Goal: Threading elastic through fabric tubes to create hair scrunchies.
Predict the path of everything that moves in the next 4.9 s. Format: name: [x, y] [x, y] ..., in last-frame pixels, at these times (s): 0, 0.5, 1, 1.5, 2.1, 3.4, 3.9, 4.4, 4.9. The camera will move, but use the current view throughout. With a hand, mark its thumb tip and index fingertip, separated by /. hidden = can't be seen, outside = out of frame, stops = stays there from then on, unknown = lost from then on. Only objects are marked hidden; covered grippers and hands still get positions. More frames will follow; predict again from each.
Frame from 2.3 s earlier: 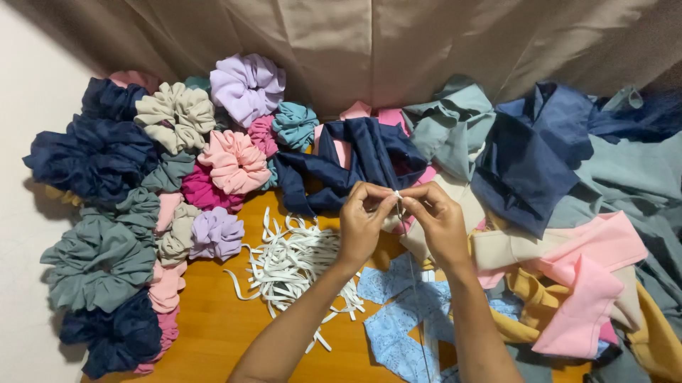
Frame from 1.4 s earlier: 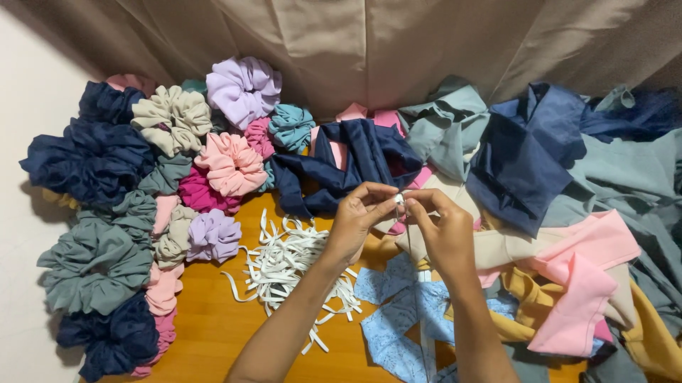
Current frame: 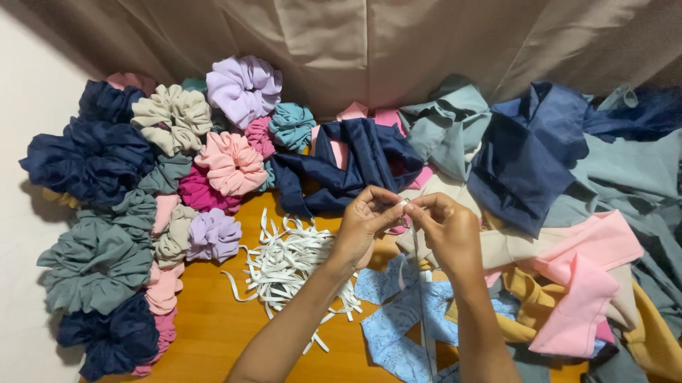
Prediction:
white elastic strip: [406, 203] [411, 214] [413, 217] [410, 215] [402, 202] [429, 210] [423, 214] [419, 211] [406, 209]
wire threader with looped end: [420, 282] [422, 286] [424, 287] [422, 287] [415, 285] [431, 284] [433, 290] [431, 289] [421, 289]
left hand: [402, 208]/[397, 201] [408, 210]/[404, 198] [410, 212]/[406, 202] [409, 212]/[404, 204] [399, 204]/[393, 186] [414, 209]/[416, 205] [418, 218]/[418, 214] [414, 219]/[412, 214] [402, 206]/[402, 203]
right hand: [410, 206]/[411, 206] [412, 203]/[411, 204] [414, 204]/[413, 203] [417, 196]/[415, 195] [400, 215]/[413, 185] [439, 212]/[426, 194] [434, 202]/[428, 207] [434, 200]/[429, 205] [417, 204]/[413, 212]

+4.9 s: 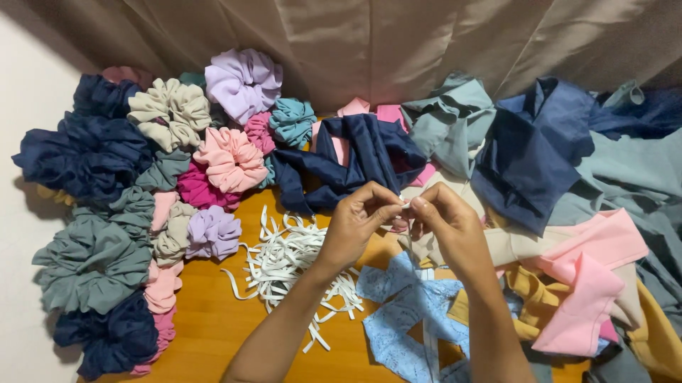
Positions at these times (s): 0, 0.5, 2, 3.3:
white elastic strip: [406, 206] [402, 216] [351, 217] [340, 219]
wire threader with looped end: [420, 287] [405, 291] [351, 232] [352, 227]
left hand: [401, 204]/[402, 201] [395, 208]/[398, 204] [267, 158]/[259, 151] [241, 159]/[232, 158]
right hand: [417, 201]/[412, 209] [413, 215]/[407, 227] [435, 278]/[432, 283] [483, 300]/[483, 304]

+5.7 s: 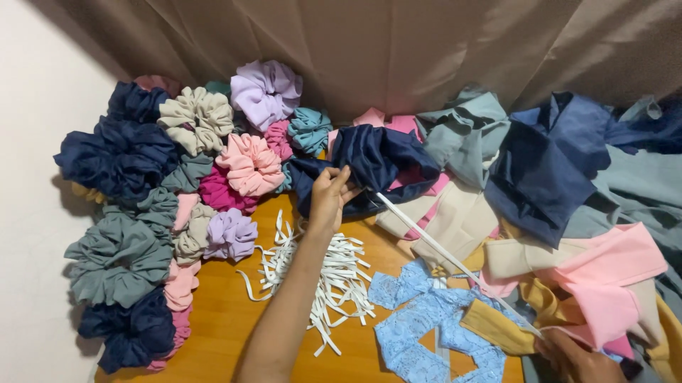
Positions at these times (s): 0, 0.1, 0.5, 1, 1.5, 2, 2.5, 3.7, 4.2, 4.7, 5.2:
navy satin fabric tube: [368, 165] [370, 166] [371, 167] [391, 182] [383, 191] [374, 196] [391, 200] [381, 219] [397, 230] [372, 216] [377, 212]
white elastic strip: [453, 261] [457, 265] [469, 268] [504, 295] hidden hidden hidden hidden hidden hidden hidden
wire threader with looped end: [448, 257] [453, 262] [465, 264] [502, 297] hidden hidden hidden hidden hidden hidden hidden
left hand: [349, 169]/[340, 176] [351, 171]/[343, 178] [373, 183]/[359, 184] [459, 266]/[456, 255] [415, 210]/[409, 210] [418, 220]/[433, 238] [475, 278]/[456, 255] [470, 270]/[462, 256] [374, 210]/[371, 201] [464, 271]/[445, 264] [468, 269]/[449, 266]
right hand: [551, 347]/[545, 344] [576, 347]/[544, 344] [562, 369]/[547, 346] [538, 340]/[525, 314] [503, 306]/[496, 284] [490, 303]/[479, 273] [496, 310]/[474, 270] [506, 310]/[488, 271] [528, 317]/[502, 272] [489, 315]/[480, 276] [488, 307]/[483, 274]

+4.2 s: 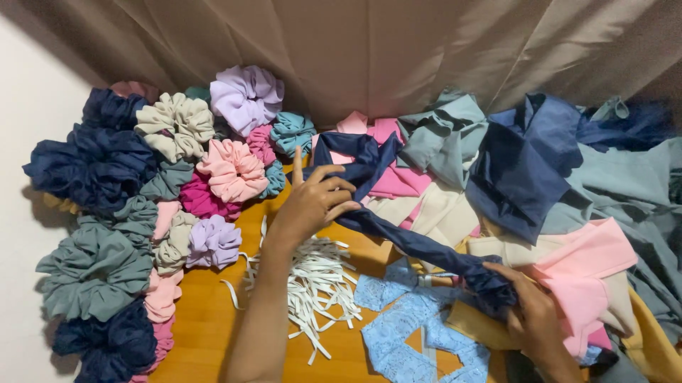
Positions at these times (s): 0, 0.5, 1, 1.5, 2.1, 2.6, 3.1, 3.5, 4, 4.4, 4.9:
navy satin fabric tube: [384, 229] [359, 216] [363, 212] [363, 209] [365, 220] [366, 217] [368, 221] [369, 221] [389, 231] [374, 209] [394, 224]
left hand: [361, 210]/[358, 202] [450, 268]/[432, 262] [454, 266]/[435, 263] [446, 256]/[429, 254] [454, 275]/[452, 269] [456, 273]/[454, 263] [445, 265]/[461, 274] [445, 264]/[456, 273] [359, 202]/[357, 171] [437, 239]/[433, 236] [451, 276]/[476, 252]
right hand: [514, 311]/[487, 268] [477, 311]/[467, 272] [475, 303]/[469, 270] [491, 300]/[492, 265] [495, 304]/[477, 274] [483, 291]/[481, 275] [492, 308]/[480, 285] [479, 291]/[482, 300] [497, 292]/[495, 298] [500, 286]/[496, 290] [500, 291]/[498, 287]

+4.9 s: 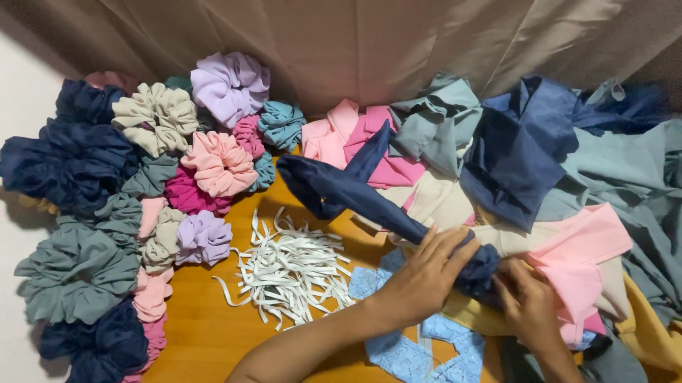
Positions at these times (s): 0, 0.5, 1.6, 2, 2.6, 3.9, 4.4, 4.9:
navy satin fabric tube: [389, 216] [409, 237] [418, 225] [392, 218] [420, 237] [397, 227] [423, 260] [426, 242]
left hand: [447, 269]/[473, 243] [375, 209]/[376, 203] [370, 202]/[368, 185] [467, 249]/[457, 247] [399, 219]/[390, 207] [455, 254]/[454, 234] [428, 241]/[416, 234] [389, 205]/[393, 177]
right hand: [496, 280]/[494, 276] [499, 278]/[495, 272] [499, 272]/[494, 271] [494, 276]/[490, 277] [492, 276]/[490, 276] [483, 291]/[478, 262] [483, 293]/[474, 262] [486, 284]/[477, 257]

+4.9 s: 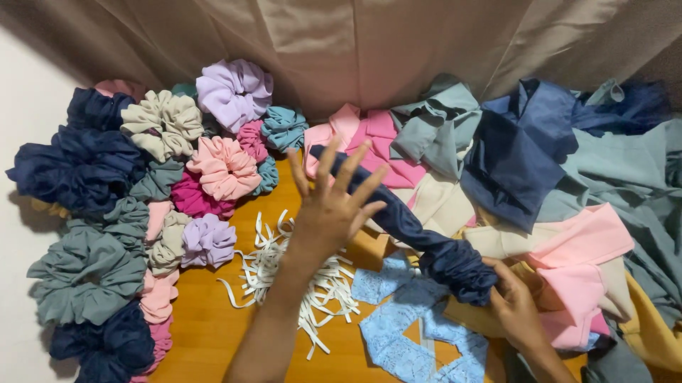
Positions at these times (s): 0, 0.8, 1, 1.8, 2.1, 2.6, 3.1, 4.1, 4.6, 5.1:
navy satin fabric tube: [426, 244] [434, 236] [432, 234] [431, 235] [430, 237] [423, 243] [414, 245] [413, 238] [415, 239] [422, 234]
white elastic strip: hidden [350, 162] [350, 164] [350, 164] [349, 166] [333, 169] [316, 172] [322, 176] [317, 172] [324, 165]
wire threader with looped end: hidden [338, 147] [338, 148] [339, 148] [337, 150] [331, 169] [320, 168] [324, 174] [325, 173] [329, 163]
left hand: [388, 207]/[391, 179] [388, 209]/[413, 196] [338, 172]/[345, 157] [352, 171]/[330, 157] [347, 171]/[346, 156] [340, 180]/[340, 174] [298, 157]/[295, 160] [308, 160]/[308, 162] [325, 173]/[318, 168] [339, 181]/[328, 160]
right hand: [486, 285]/[477, 258] [488, 284]/[479, 256] [487, 285]/[478, 256] [486, 284]/[479, 255] [482, 284]/[476, 256] [478, 287]/[470, 259] [478, 292]/[465, 259] [472, 281]/[467, 258] stops

